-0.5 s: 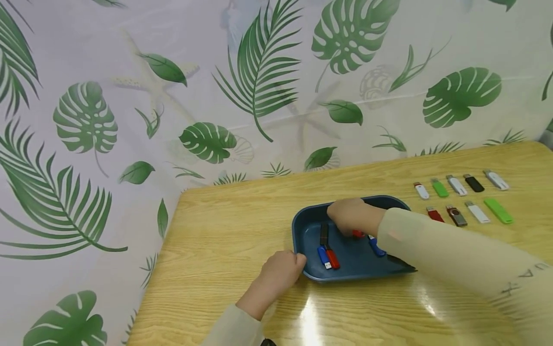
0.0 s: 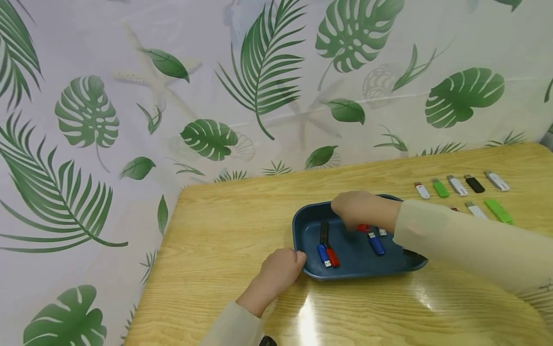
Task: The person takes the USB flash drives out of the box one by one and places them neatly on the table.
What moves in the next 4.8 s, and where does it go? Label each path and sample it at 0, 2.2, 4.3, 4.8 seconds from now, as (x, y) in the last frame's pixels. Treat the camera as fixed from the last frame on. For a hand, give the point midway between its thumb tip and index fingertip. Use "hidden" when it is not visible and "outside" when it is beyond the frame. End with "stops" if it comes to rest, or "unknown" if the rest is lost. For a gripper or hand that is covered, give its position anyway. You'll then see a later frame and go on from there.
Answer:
long red USB flash drive: (363, 228) hidden hidden (524, 210)

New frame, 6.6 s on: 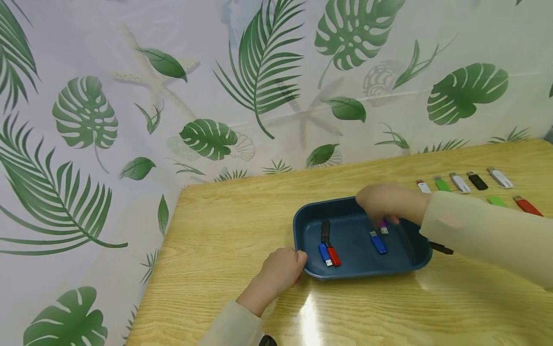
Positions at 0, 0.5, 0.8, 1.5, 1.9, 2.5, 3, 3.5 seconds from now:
blue USB flash drive: (378, 243) (379, 246) (381, 247) (377, 244) (375, 242) (374, 239) (385, 230) (410, 221)
right hand: (376, 217) (371, 226) (371, 229) (364, 236) (364, 232) (366, 230) (373, 221) (393, 210)

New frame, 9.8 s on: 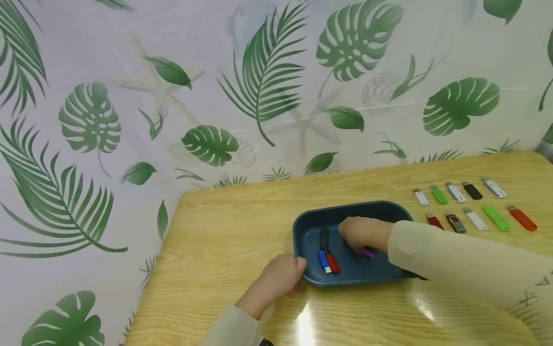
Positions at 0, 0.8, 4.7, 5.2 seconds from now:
purple USB flash drive: (368, 253) (369, 244) (478, 257) (478, 257)

